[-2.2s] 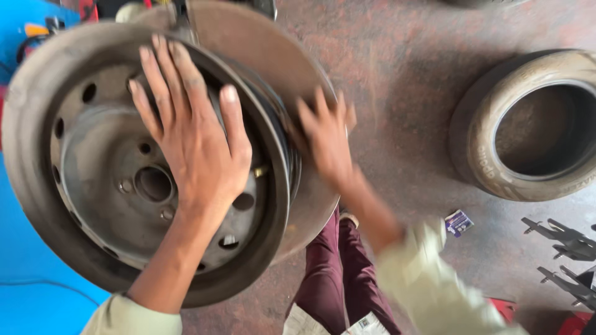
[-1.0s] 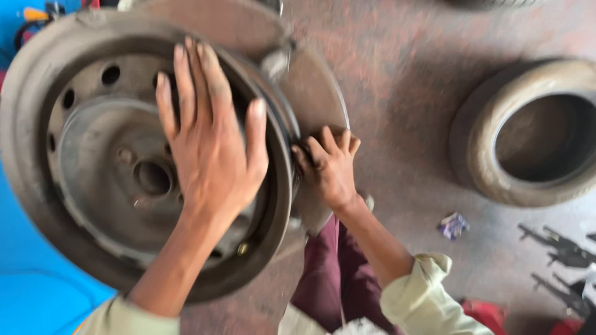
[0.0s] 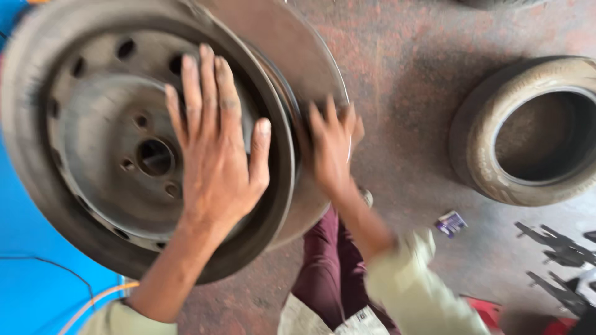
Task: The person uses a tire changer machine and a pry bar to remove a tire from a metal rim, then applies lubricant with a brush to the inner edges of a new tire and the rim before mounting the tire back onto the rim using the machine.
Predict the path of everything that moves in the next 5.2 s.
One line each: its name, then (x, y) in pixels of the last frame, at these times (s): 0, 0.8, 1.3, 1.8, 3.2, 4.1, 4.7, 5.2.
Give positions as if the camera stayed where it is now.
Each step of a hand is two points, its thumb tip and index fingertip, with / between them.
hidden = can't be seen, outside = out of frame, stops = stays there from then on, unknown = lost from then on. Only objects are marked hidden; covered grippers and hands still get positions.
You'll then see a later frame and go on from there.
steel wheel rim: (152, 141) (150, 117) (159, 106) (125, 150) outside (3, 129) outside outside
small piece of sandpaper: (312, 130) (314, 134) (309, 74) (371, 164) (305, 177) (120, 142) (89, 80) (226, 76)
round metal turntable: (228, 119) (226, 102) (231, 96) (171, 29) stops
left hand: (266, 120)/(218, 58) (261, 137)/(220, 73) (260, 151)/(229, 86) (231, 160)/(202, 106) outside outside outside (175, 63)/outside
right hand: (299, 117)/(309, 93) (303, 116)/(309, 94) (301, 80)/(309, 66) (362, 158)/(373, 161) (303, 165)/(302, 171) (98, 105)/(114, 119) (59, 31)/(91, 47) (214, 61)/(220, 65)

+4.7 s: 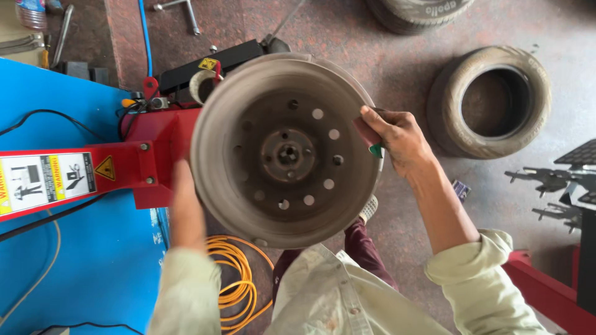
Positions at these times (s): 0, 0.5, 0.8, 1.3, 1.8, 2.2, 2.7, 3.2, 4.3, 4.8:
steel wheel rim: (287, 151) (328, 97) (342, 91) (342, 96) (344, 90) (342, 91) (336, 93) (337, 74) (345, 71) (342, 70)
small piece of sandpaper: (369, 135) (396, 123) (382, 113) (377, 89) (379, 113) (378, 118) (363, 80) (376, 106) (371, 79) (368, 64)
left hand: (200, 163)/(195, 166) (409, 115)/(389, 82) (389, 116)/(387, 72) (389, 120)/(387, 77) (398, 108)/(391, 69) (402, 98)/(393, 59) (402, 97)/(394, 57) (408, 92)/(401, 49) stops
right hand: (368, 108)/(359, 116) (391, 115)/(388, 117) (376, 108)/(379, 110) (371, 92)/(378, 86) (370, 101)/(382, 93) (373, 107)/(379, 99) (365, 90)/(376, 76) (377, 98)/(382, 84) (364, 81)/(374, 62) (358, 61)/(363, 43)

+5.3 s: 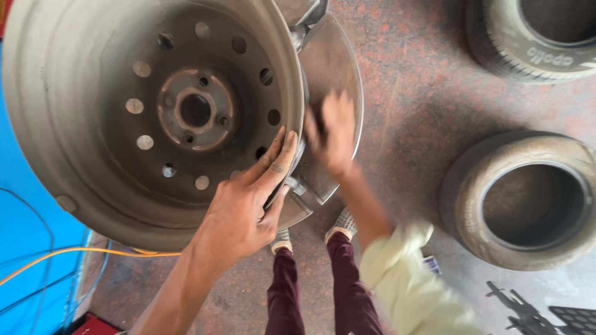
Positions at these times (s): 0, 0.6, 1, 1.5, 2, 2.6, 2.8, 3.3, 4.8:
steel wheel rim: (163, 114) (165, 111) (154, 116) (159, 132) (169, 129) (168, 121) (163, 119) (169, 123) (179, 113)
small piece of sandpaper: (318, 121) (313, 120) (311, 128) (295, 88) (314, 151) (313, 97) (312, 147) (313, 93) (322, 148)
round metal turntable: (247, 107) (247, 107) (242, 103) (237, 119) (243, 118) (246, 112) (242, 113) (247, 114) (251, 108)
left hand: (284, 187)/(293, 128) (280, 181)/(290, 126) (285, 198)/(281, 141) (293, 141)/(258, 81) (298, 180)/(288, 127) (294, 192)/(286, 139) (304, 173)/(286, 114) (282, 207)/(284, 134) (303, 169)/(294, 85)
right hand: (307, 100)/(321, 84) (305, 100)/(319, 82) (300, 119)/(309, 115) (293, 106)/(310, 81) (305, 134)/(317, 115) (300, 93)/(310, 80) (303, 121)/(320, 104) (309, 101)/(323, 82) (316, 126)/(337, 100)

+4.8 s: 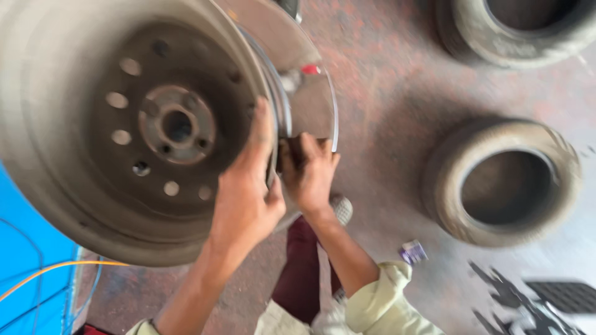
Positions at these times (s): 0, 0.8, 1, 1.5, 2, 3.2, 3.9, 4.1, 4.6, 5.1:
steel wheel rim: (142, 126) (148, 134) (132, 119) (145, 118) (135, 123) (161, 115) (138, 120) (140, 120) (143, 107) (160, 110)
small piece of sandpaper: (293, 152) (291, 61) (304, 106) (292, 52) (293, 148) (311, 76) (292, 98) (300, 116) (301, 110) (306, 110)
round metal turntable: (223, 114) (231, 122) (220, 104) (227, 111) (217, 111) (238, 107) (223, 110) (226, 108) (229, 96) (240, 104)
left hand: (272, 174)/(257, 96) (272, 196)/(277, 118) (266, 195)/(273, 115) (245, 229)/(275, 166) (289, 169)/(252, 107) (256, 227)/(267, 158) (285, 157)/(255, 99) (284, 176)/(266, 119) (268, 210)/(268, 149) (297, 165)/(262, 107)
right hand: (286, 130)/(305, 105) (287, 80)/(300, 59) (287, 93)/(298, 76) (287, 82)/(301, 57) (290, 125)/(306, 108) (301, 90)/(317, 71) (285, 112)/(302, 89) (285, 117)/(296, 100) (293, 94)/(306, 74) (294, 109)/(308, 90)

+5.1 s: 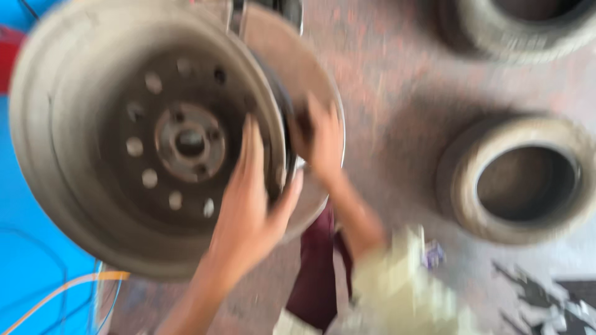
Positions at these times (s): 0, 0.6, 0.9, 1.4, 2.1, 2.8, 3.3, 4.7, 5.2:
steel wheel rim: (156, 140) (145, 117) (134, 122) (159, 136) (160, 134) (154, 117) (134, 92) (164, 172) (148, 164)
small piece of sandpaper: (303, 123) (302, 138) (292, 138) (295, 92) (299, 103) (306, 91) (276, 214) (305, 99) hidden
round metal turntable: (233, 126) (226, 113) (217, 113) (236, 128) (236, 127) (238, 111) (226, 92) (233, 117) (233, 117)
left hand: (293, 180)/(255, 127) (278, 189)/(258, 122) (271, 200)/(264, 156) (303, 167)/(265, 112) (287, 191)/(265, 126) (271, 232)/(274, 155) (249, 222)/(261, 149) (66, 218)/(84, 221) outside
right hand: (291, 123)/(303, 103) (289, 120)/(300, 110) (280, 122)/(289, 115) (291, 102)/(299, 86) (291, 110)/(301, 101) (296, 105)/(310, 81) (280, 200)/(288, 186) (290, 89)/(294, 90) outside/(305, 1)

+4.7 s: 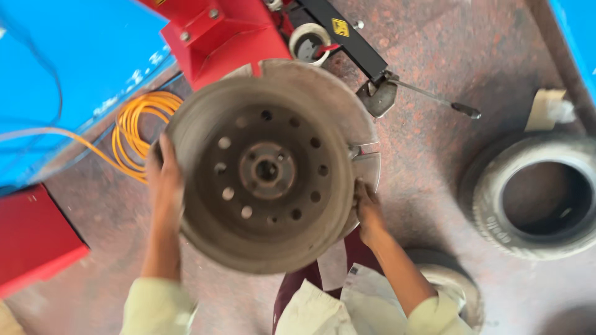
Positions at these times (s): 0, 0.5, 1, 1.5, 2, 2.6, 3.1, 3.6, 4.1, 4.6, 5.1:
steel wheel rim: (261, 173) (305, 175) (291, 154) (300, 152) (296, 156) (301, 151) (302, 152) (303, 153) (304, 154) (304, 154) hidden
grey Apollo tire: (540, 195) (540, 195) (540, 195) (540, 195) (540, 195) (540, 195) (548, 198) (558, 204) outside hidden hidden
left hand: (167, 138)/(159, 137) (108, 168)/(123, 158) (114, 145)/(185, 126) (218, 149)/(222, 138) (222, 159)/(210, 148) (389, 173)/(369, 140) unknown
right hand: (360, 182)/(358, 180) (432, 156)/(414, 148) (456, 126)/(437, 115) (395, 128)/(389, 127) (387, 143)/(389, 148) (440, 166)/(430, 175) (489, 217)/(486, 223) (514, 198)/(513, 201) outside/(572, 256) outside outside

